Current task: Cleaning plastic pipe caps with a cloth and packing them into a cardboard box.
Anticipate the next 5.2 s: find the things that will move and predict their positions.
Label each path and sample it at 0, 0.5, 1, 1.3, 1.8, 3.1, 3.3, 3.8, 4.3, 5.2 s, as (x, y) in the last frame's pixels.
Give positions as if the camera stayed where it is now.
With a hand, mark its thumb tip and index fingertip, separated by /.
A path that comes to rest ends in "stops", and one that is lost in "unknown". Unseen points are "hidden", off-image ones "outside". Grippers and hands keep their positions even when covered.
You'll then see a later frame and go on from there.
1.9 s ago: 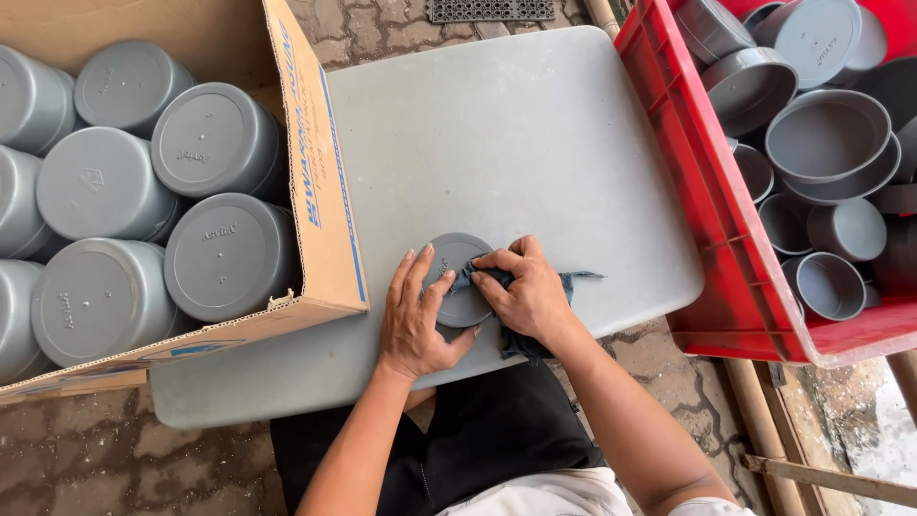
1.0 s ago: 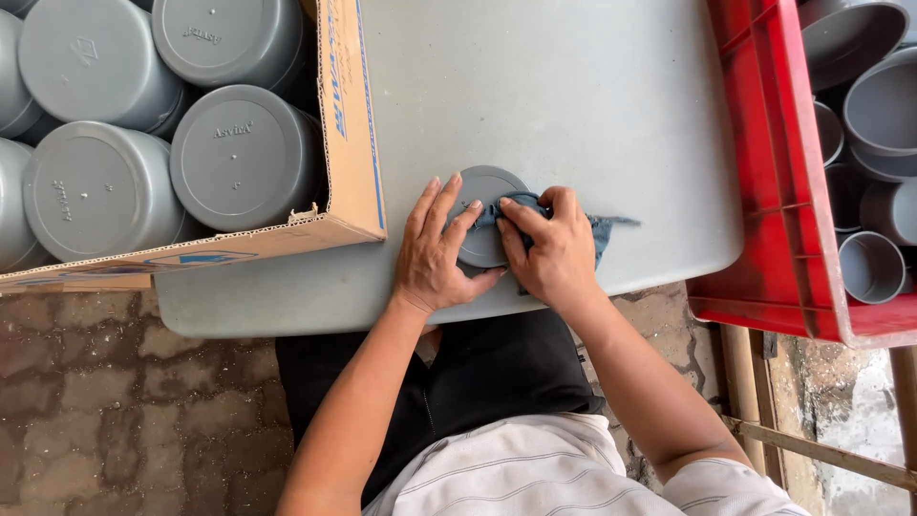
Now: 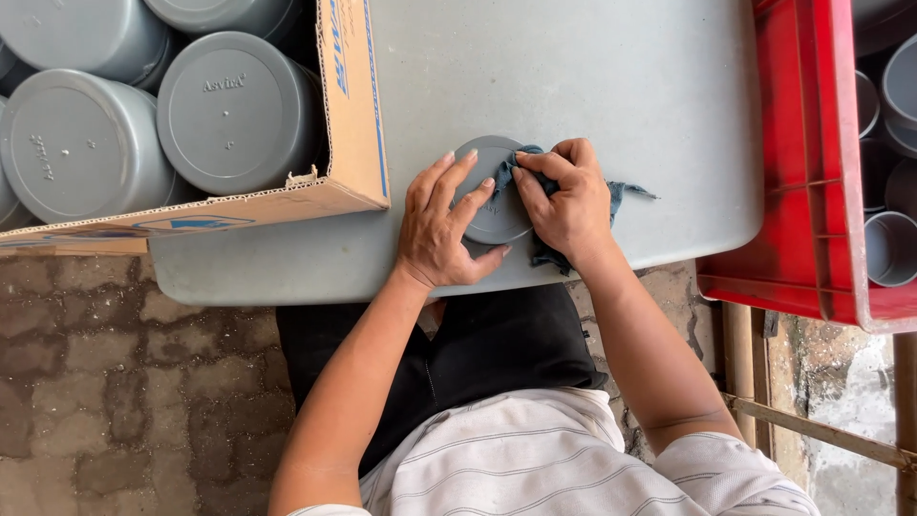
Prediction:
blue cloth rag: (566, 198) (562, 208) (560, 213) (559, 202) (560, 198) (562, 221) (553, 209) (526, 216) (554, 190) (557, 178)
left hand: (507, 245)/(492, 183) (508, 248)/(490, 189) (515, 245)/(493, 181) (500, 242)/(493, 175) (511, 251)/(491, 189) (500, 233)/(492, 189) (502, 237)/(490, 188) (493, 235)/(470, 161) (542, 231)/(489, 165) (521, 227)/(462, 143)
right hand: (519, 171)/(520, 158) (519, 187)/(520, 168) (508, 214)/(504, 194) (518, 188)/(519, 167) (525, 183)/(522, 168) (504, 227)/(498, 215) (520, 213)/(519, 197) (515, 231)/(505, 202) (553, 205)/(541, 171) (577, 175)/(553, 154)

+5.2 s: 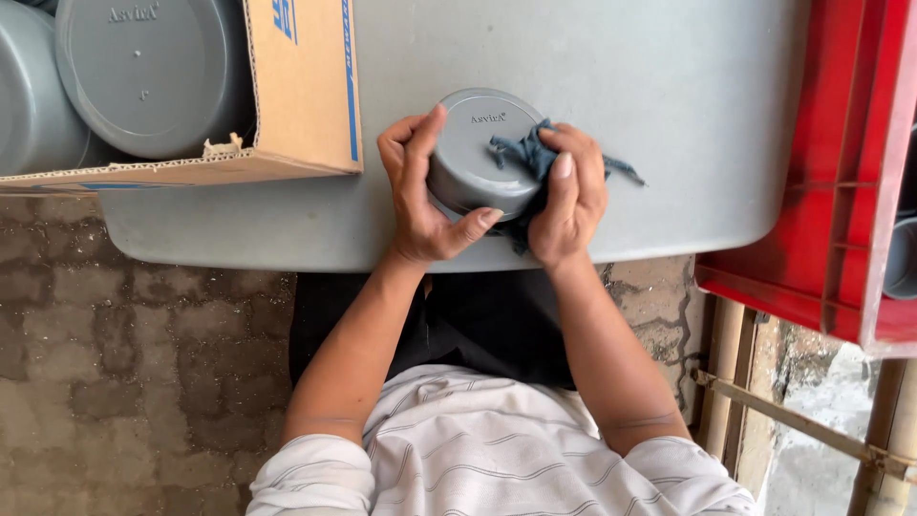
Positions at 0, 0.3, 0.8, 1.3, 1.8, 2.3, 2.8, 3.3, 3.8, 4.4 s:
gray plastic pipe cap: (484, 153) (474, 168) (476, 176) (478, 173) (476, 166) (471, 166) (464, 162) (462, 164) (459, 176) (465, 180)
blue cloth rag: (546, 165) (532, 173) (528, 183) (529, 189) (522, 195) (531, 186) (537, 189) (539, 186) (542, 169) (547, 163)
left hand: (500, 218)/(440, 114) (493, 226)/(449, 146) (483, 223)/(454, 136) (498, 241)/(472, 141) (508, 230)/(477, 143) (505, 238)/(466, 141) (503, 221)/(463, 170) (494, 220)/(471, 179) (481, 234)/(478, 180) (484, 241)/(482, 193)
right hand: (569, 164)/(545, 135) (554, 173)/(532, 145) (557, 169)/(531, 153) (551, 177)/(526, 161) (526, 190)/(512, 167) (525, 182)/(509, 162) (503, 189)/(499, 163) (499, 187)/(496, 158) (506, 164)/(501, 136) (514, 151)/(502, 132)

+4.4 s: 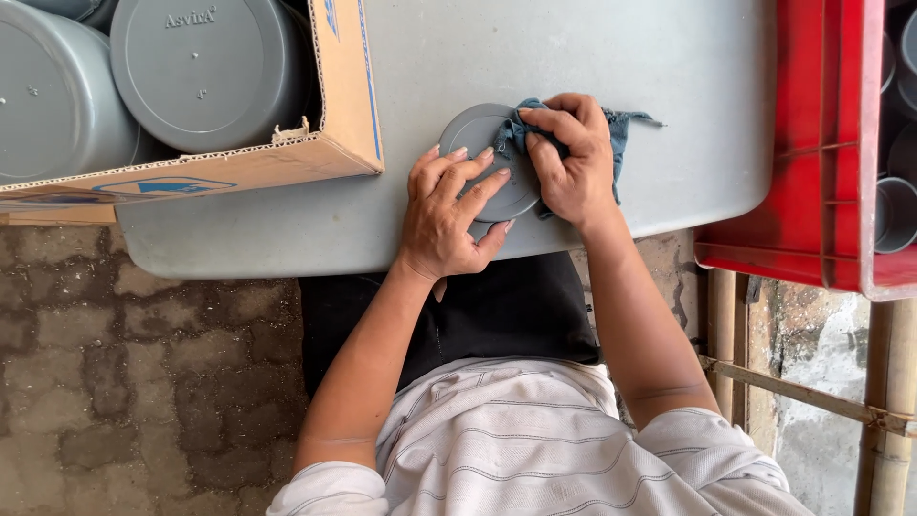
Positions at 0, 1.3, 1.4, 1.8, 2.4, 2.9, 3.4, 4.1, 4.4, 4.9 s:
blue cloth rag: (567, 140) (569, 146) (571, 155) (575, 150) (572, 151) (567, 176) (564, 177) (567, 173) (574, 151) (573, 152)
left hand: (511, 222)/(508, 173) (515, 221)/(500, 157) (515, 216)/(500, 147) (520, 232)/(501, 170) (530, 234)/(501, 178) (532, 218)/(490, 168) (527, 208)/(487, 172) (527, 213)/(495, 176) (519, 231)/(510, 196) (520, 239)/(502, 202)
right hand: (535, 132)/(524, 114) (539, 142)/(528, 126) (538, 155)/(529, 134) (541, 147)/(530, 124) (537, 147)/(528, 130) (531, 177)/(521, 158) (520, 188)/(513, 172) (525, 181)/(521, 161) (532, 144)/(533, 120) (529, 146)/(530, 123)

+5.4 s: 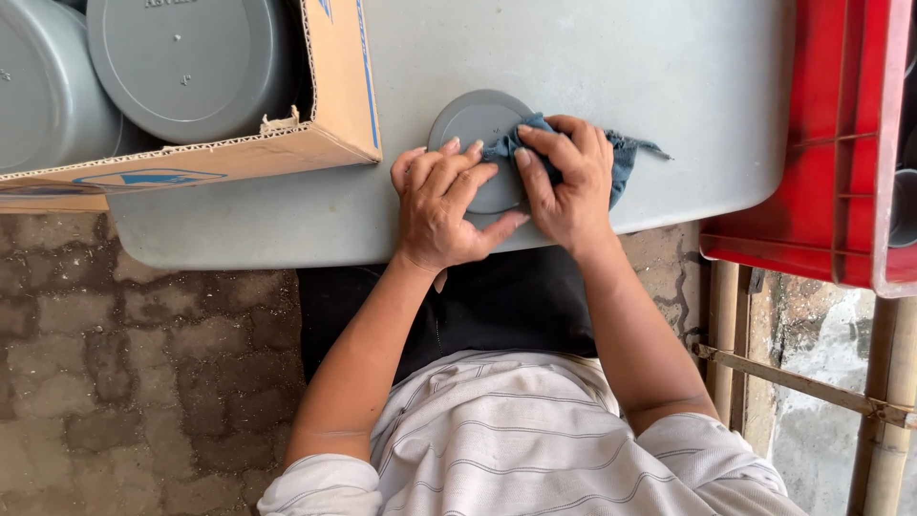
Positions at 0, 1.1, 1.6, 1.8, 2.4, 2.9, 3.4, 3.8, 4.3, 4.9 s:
blue cloth rag: (573, 155) (565, 154) (579, 141) (576, 158) (576, 155) (579, 158) (582, 147) (578, 144) (582, 149) (592, 144)
left hand: (528, 215)/(495, 170) (525, 198)/(480, 137) (517, 206)/(500, 139) (523, 201)/(494, 132) (520, 209)/(492, 142) (523, 207)/(492, 147) (523, 209)/(494, 149) (525, 209)/(491, 150) (522, 208)/(488, 149) (525, 226)/(498, 161)
right hand: (519, 153)/(518, 129) (516, 167)/(513, 138) (522, 146)/(523, 114) (521, 173)/(517, 145) (513, 177)/(520, 159) (540, 176)/(528, 151) (535, 149)/(524, 135) (516, 130)/(550, 100) (539, 147)/(542, 118) (534, 122)/(533, 111)

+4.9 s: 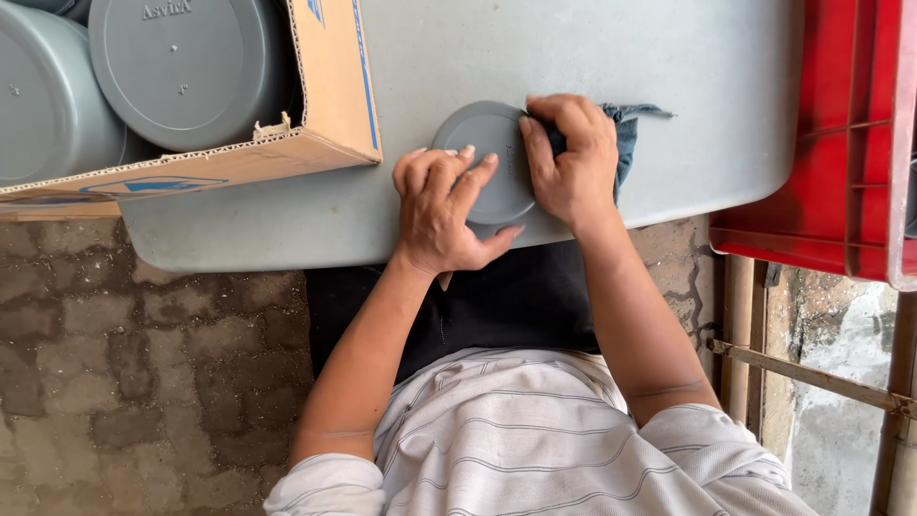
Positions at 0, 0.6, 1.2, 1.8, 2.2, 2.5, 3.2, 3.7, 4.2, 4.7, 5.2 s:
gray plastic pipe cap: (486, 163) (487, 167) (485, 164) (480, 163) (468, 149) (476, 152) (475, 151) (483, 159) (483, 160) (484, 162) (474, 157)
blue cloth rag: (587, 140) (587, 139) (580, 138) (584, 134) (568, 163) (570, 134) (570, 147) (586, 133) (589, 139) (585, 147) (575, 156)
left hand: (522, 225)/(494, 161) (513, 228)/(497, 163) (507, 225)/(494, 164) (508, 224)/(490, 159) (505, 205)/(490, 142) (502, 205)/(479, 145) (501, 204)/(495, 149) (500, 219)/(503, 164) (509, 224)/(504, 166) (514, 216)/(505, 167) (513, 211)/(495, 157)
right hand: (528, 121)/(527, 109) (544, 129)/(540, 84) (534, 123)/(541, 92) (531, 125)/(530, 102) (498, 190)/(519, 136) (518, 144)/(530, 107) (518, 158)/(518, 131) (522, 115)/(518, 113) (520, 129)/(519, 121) (515, 165)/(515, 153) (500, 188)/(499, 171)

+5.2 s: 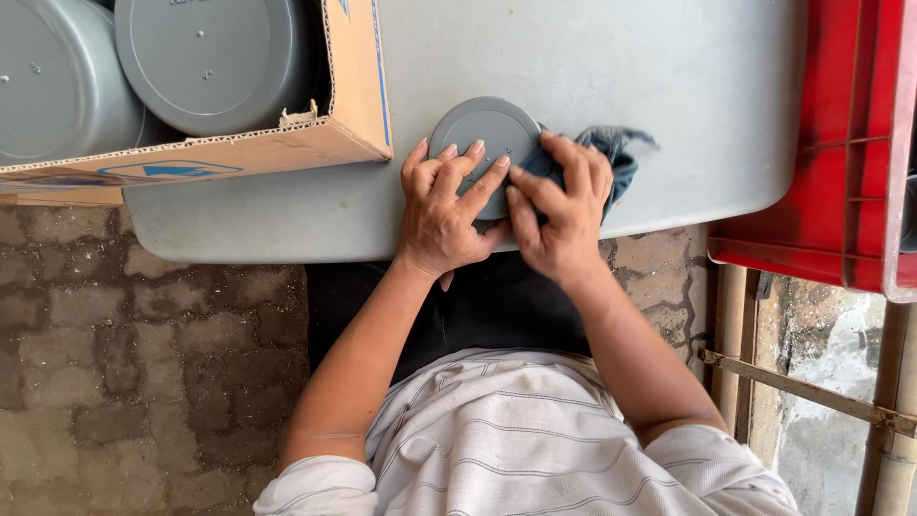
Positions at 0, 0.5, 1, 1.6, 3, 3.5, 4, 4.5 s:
blue cloth rag: (586, 162) (588, 147) (600, 134) (602, 137) (583, 158) (604, 114) stops
left hand: (521, 213)/(507, 159) (512, 218)/(513, 167) (515, 218)/(511, 167) (518, 221)/(507, 166) (517, 205)/(500, 156) (521, 212)/(494, 160) (524, 220)/(483, 151) (519, 230)/(470, 155)
right hand: (510, 190)/(510, 173) (526, 157)/(525, 143) (536, 134)/(533, 124) (536, 140)/(533, 124) (513, 200)/(509, 184) (546, 111)/(536, 106) (535, 201)/(531, 139) (523, 231)/(534, 131)

